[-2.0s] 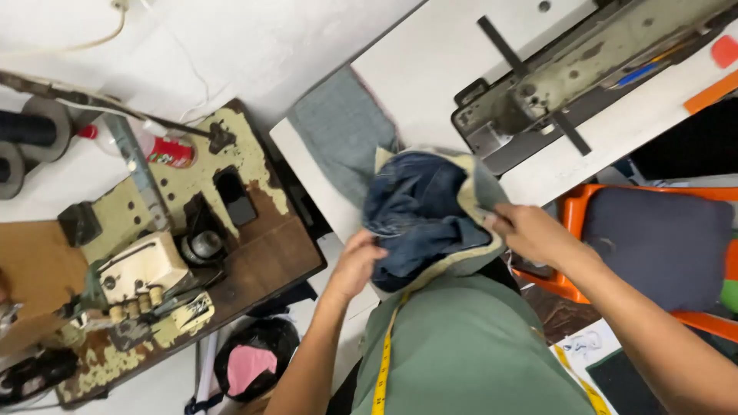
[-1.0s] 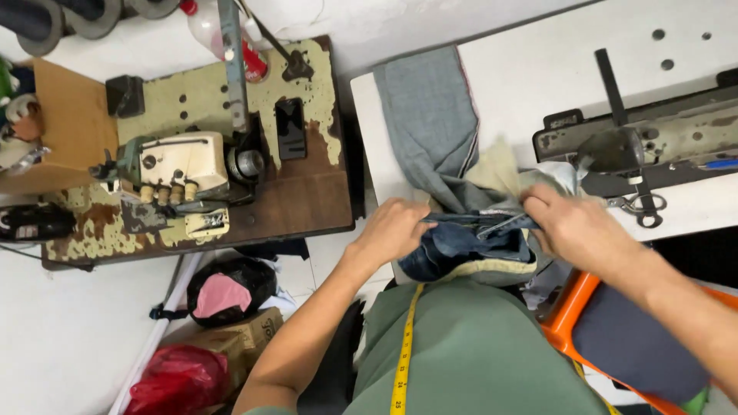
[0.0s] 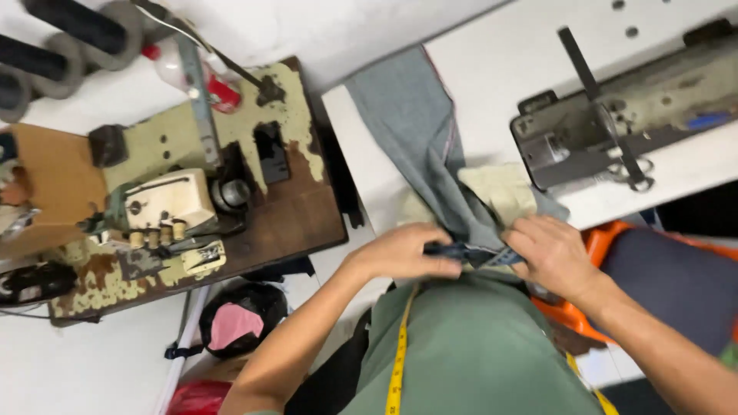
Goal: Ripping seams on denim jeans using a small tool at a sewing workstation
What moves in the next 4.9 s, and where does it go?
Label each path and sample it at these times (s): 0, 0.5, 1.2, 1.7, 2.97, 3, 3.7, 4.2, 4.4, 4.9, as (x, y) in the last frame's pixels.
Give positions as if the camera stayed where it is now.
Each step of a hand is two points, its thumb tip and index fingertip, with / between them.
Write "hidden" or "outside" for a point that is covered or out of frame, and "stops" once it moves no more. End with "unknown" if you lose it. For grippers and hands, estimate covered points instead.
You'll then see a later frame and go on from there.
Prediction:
blue denim jeans: (447, 184) (457, 181) (444, 169) (440, 172) (446, 172) (447, 173) (457, 164) (455, 159) (447, 167) (445, 178)
metal scissors: (615, 173) (625, 170) (552, 276) (536, 281) (530, 288) (532, 288) (632, 192) (619, 164) stops
left hand: (461, 272)/(450, 246) (411, 208)/(412, 215) (486, 211)/(493, 210) (486, 217)/(492, 213) (490, 227)/(492, 221) (489, 227)/(490, 221) (475, 211)/(483, 210) (490, 213)/(492, 205) (452, 236)/(450, 226) (451, 253)/(445, 253)
right hand: (499, 253)/(510, 244) (570, 197)/(566, 169) (523, 237)/(523, 237) (501, 228)/(508, 231) (503, 223)/(500, 229) (502, 224)/(499, 230) (584, 184)/(571, 162) (527, 235)/(531, 180) (531, 221)/(512, 203) (499, 269)/(509, 264)

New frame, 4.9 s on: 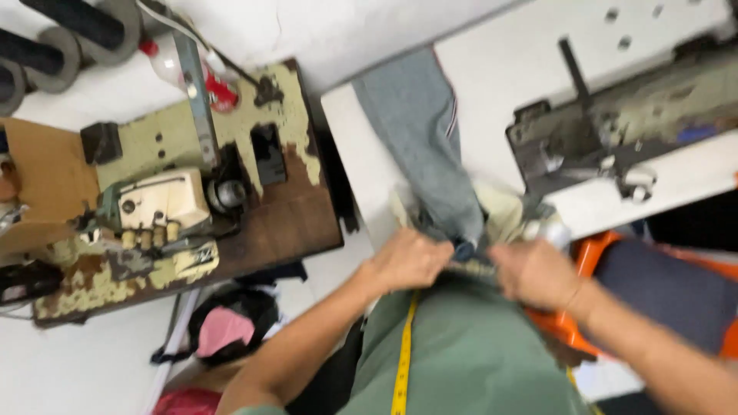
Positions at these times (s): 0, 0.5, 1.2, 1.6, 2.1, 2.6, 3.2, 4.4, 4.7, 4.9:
blue denim jeans: (444, 182) (451, 187) (457, 187) (450, 187) (450, 188) (473, 213) (460, 168) (446, 177) stops
metal scissors: (609, 174) (609, 174) (609, 174) (609, 174) (609, 174) (609, 174) (623, 173) (542, 313) (542, 314) (547, 317)
left hand: (448, 258)/(442, 257) (428, 247)/(421, 249) (477, 237)/(478, 235) (465, 245)/(463, 250) (471, 260)/(452, 275) (456, 255)/(469, 269) (482, 223)/(485, 224) (487, 241)/(489, 238) stops
right hand: (495, 275)/(506, 270) (544, 244)/(533, 239) (487, 246)/(487, 250) (484, 237)/(479, 245) (470, 268)/(485, 279) (484, 270)/(494, 283) (585, 188)/(595, 171) (519, 258)/(510, 275) (512, 256)/(507, 273) (511, 256)/(507, 276)

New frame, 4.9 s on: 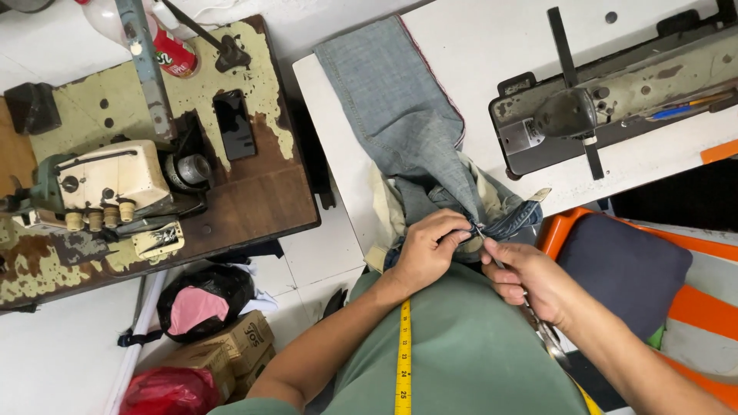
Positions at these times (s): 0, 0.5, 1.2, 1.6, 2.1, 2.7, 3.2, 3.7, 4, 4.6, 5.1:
blue denim jeans: (429, 159) (432, 159) (436, 156) (436, 164) (441, 175) (453, 179) (451, 162) (424, 160) (417, 162) (424, 169) (459, 188)
metal scissors: (525, 300) (597, 217) (600, 154) stops
left hand: (469, 227)/(473, 228) (450, 223)/(451, 218) (457, 212)/(453, 203) (434, 214)/(421, 221) (435, 242)/(415, 246) (447, 246)/(415, 245) (402, 240)/(396, 238) (320, 197)/(323, 192) (341, 186)/(350, 183) (330, 192)/(337, 187) (368, 207)/(370, 195)
right hand: (490, 239)/(486, 259) (575, 199)/(576, 205) (566, 213)/(556, 176) (526, 218)/(536, 214) (510, 238)/(523, 228) (536, 230)/(536, 220) (544, 145)/(518, 109) (528, 176)/(517, 149) (523, 222)/(524, 195) (509, 212)/(500, 186) (574, 180)/(579, 157)

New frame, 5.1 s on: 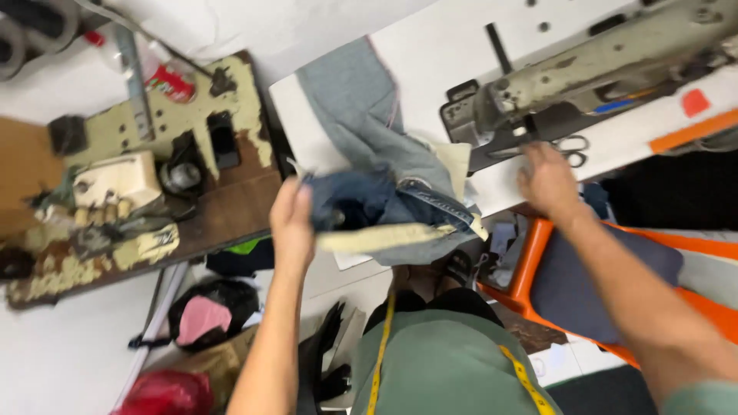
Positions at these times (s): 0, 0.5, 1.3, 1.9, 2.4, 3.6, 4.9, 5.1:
blue denim jeans: (386, 171) (381, 164) (362, 149) (366, 143) stops
metal scissors: (551, 150) (526, 181) (396, 201) (398, 194) (411, 203) (441, 209) (418, 232) (419, 227)
left hand: (304, 189)/(306, 178) (345, 176)/(346, 185) (364, 170)/(367, 173) (365, 169)/(366, 175) (373, 189)/(375, 195) (363, 216)/(360, 224) (365, 203)/(368, 196) (364, 202)/(367, 195)
right hand: (519, 170)/(520, 148) (520, 182)/(519, 179) (380, 195)/(379, 204) (379, 189)/(379, 206) (391, 195)/(397, 206) (393, 189)/(402, 195) (388, 192)/(403, 194) (386, 190)/(401, 197)

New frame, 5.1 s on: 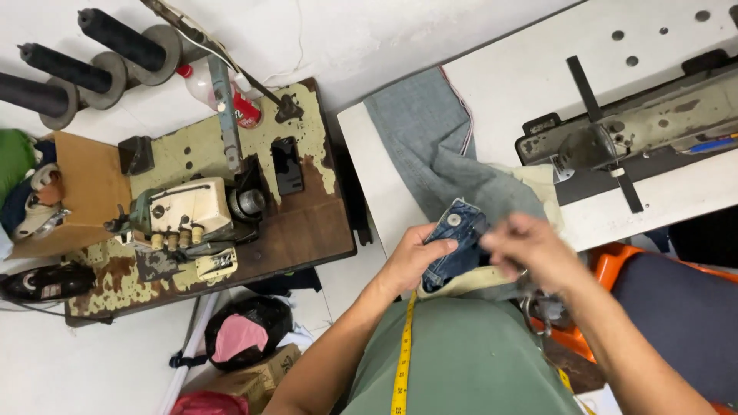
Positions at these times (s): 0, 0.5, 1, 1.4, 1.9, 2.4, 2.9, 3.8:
metal scissors: (525, 280) (519, 281) (513, 280) (518, 261) (512, 251) (527, 280) stops
left hand: (455, 246)/(457, 238) (458, 242)/(460, 235) (453, 243)/(456, 237) (455, 241)/(459, 235) (441, 216)/(443, 206) (488, 252)/(491, 239) (495, 242)/(493, 246) (509, 238)/(504, 234)
right hand: (486, 239)/(501, 245) (478, 241)/(495, 243) (472, 239)/(487, 241) (472, 222)/(472, 208) (512, 192)/(498, 221) (510, 248)/(516, 264) (506, 259)/(511, 277) (516, 248)/(516, 244)

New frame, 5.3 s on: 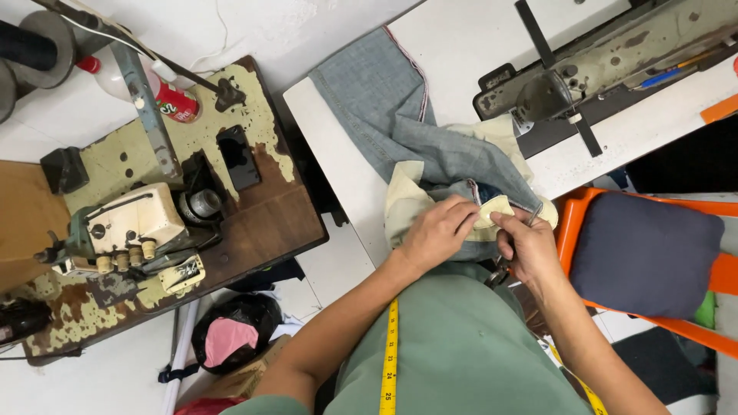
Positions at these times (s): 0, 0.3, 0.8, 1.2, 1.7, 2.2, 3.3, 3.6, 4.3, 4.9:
blue denim jeans: (429, 152) (430, 154) (432, 154) (433, 154) (432, 158) (434, 156) (426, 150) (430, 152) (417, 161) (404, 162)
metal scissors: (507, 251) (509, 253) (531, 241) (525, 246) (531, 238) (521, 217) (488, 204) (511, 211) (535, 202) (444, 131)
left hand: (476, 211)/(479, 209) (475, 210)/(469, 213) (475, 212)/(478, 207) (482, 216)/(482, 213) (385, 171)/(394, 178) (436, 192)/(439, 191) (459, 208)/(463, 212) (432, 213)/(435, 184) (451, 222)/(454, 220) (424, 260)/(420, 249)
right hand: (496, 214)/(494, 209) (492, 220)/(489, 216) (526, 220)/(510, 234) (490, 213)/(498, 219) (515, 200)/(512, 209) (467, 198)/(479, 196) (456, 179)/(468, 194) (497, 172)/(501, 186) (488, 186)/(497, 173) (399, 120)/(408, 121)

